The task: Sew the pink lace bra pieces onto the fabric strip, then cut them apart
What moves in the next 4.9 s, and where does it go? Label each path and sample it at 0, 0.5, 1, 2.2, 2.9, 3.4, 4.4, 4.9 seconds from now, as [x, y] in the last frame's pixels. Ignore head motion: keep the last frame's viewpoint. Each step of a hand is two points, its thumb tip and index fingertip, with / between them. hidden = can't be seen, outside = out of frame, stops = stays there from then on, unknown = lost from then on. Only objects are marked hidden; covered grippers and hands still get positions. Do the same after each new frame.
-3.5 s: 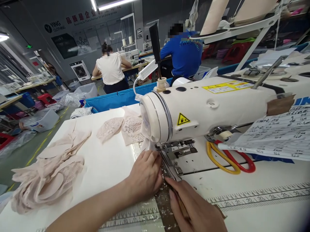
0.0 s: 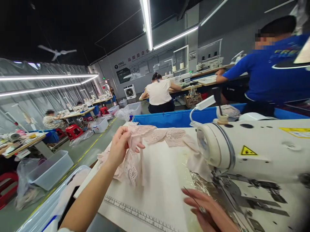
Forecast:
wooden-handled awl: hidden [182, 187] hidden [174, 160] [182, 162] [197, 168] outside hidden
pink lace bra piece: [134, 151] [154, 173] [156, 174] [159, 193] [158, 188] [150, 200] outside outside
left hand: [132, 131]/[129, 133] [151, 148]/[153, 125] [152, 155]/[146, 134] [144, 216]/[155, 226] [151, 203]/[157, 194] [121, 185]/[128, 186] outside unknown

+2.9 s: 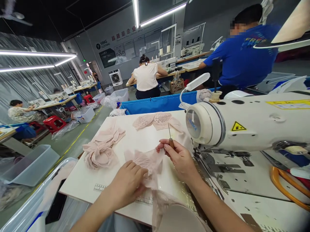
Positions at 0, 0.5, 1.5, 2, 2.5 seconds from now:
wooden-handled awl: [171, 142] [195, 148] outside hidden hidden
pink lace bra piece: [149, 169] [144, 186] outside outside outside
left hand: [143, 183]/[148, 174] [111, 176]/[119, 174] unknown
right hand: [163, 141]/[160, 142] [177, 145]/[170, 137] outside unknown

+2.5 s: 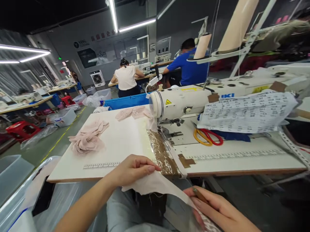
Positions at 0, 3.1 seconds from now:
pink lace bra piece: [162, 187] outside
left hand: [158, 167]/[160, 171] [156, 225]/outside

